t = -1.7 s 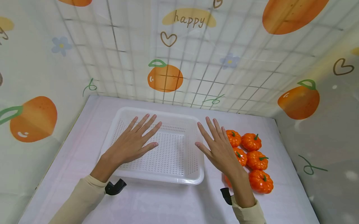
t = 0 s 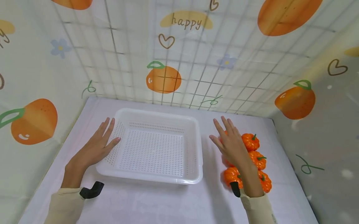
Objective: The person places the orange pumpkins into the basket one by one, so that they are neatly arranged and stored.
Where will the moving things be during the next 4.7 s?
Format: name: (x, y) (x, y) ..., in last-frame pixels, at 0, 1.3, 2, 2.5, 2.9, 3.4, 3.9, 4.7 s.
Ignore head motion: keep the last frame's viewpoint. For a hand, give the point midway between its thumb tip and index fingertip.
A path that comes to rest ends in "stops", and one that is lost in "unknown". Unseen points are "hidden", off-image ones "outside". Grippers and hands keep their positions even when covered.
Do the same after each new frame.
white perforated plastic basket: (153, 148) (153, 148) (152, 148) (158, 150) (163, 153) (170, 156) stops
small orange pumpkin: (229, 138) (229, 138) (228, 137) (228, 131) (227, 126) (220, 120) (206, 117) (184, 120)
right hand: (222, 128) (235, 134) (235, 134) (235, 128) (234, 124) (228, 118) (214, 115) (193, 120)

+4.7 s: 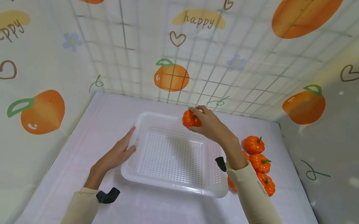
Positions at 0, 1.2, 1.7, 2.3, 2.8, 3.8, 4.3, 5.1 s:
small orange pumpkin: (192, 119) (160, 132) (156, 137) stops
right hand: (200, 119) (169, 132) (165, 136) (164, 138) (165, 136) (187, 126) (215, 117) (246, 124)

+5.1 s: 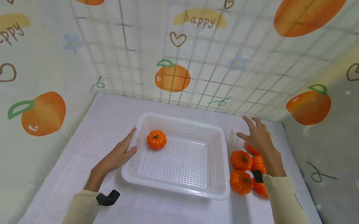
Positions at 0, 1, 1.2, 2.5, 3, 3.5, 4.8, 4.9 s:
small orange pumpkin: (254, 147) (254, 147) (254, 147) (256, 144) (253, 139) (249, 132) (238, 119) (236, 118)
right hand: (249, 125) (263, 138) (263, 139) (264, 141) (262, 136) (258, 130) (247, 116) (246, 116)

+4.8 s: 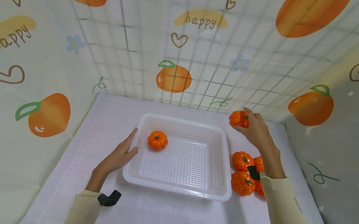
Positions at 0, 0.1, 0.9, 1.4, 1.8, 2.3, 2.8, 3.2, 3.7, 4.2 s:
small orange pumpkin: (239, 120) (238, 119) (225, 116) (215, 116) (207, 118) (196, 124) (186, 131) (179, 139) (177, 144) (177, 144)
right hand: (248, 117) (248, 116) (235, 114) (224, 115) (217, 117) (206, 123) (196, 131) (189, 139) (187, 144) (186, 145)

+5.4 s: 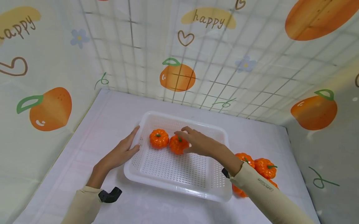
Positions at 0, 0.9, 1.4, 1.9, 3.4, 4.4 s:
small orange pumpkin: (245, 162) (245, 162) (245, 162) (245, 162) (243, 162) (250, 151)
right hand: (190, 142) (235, 130) (250, 139) (250, 151) (248, 159) (253, 148)

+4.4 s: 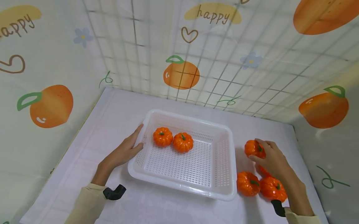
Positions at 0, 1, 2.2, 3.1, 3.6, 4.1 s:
small orange pumpkin: (255, 150) (248, 138) (221, 132) (205, 139) (203, 143) (201, 145)
right hand: (259, 147) (252, 136) (228, 132) (213, 139) (209, 142) (208, 144)

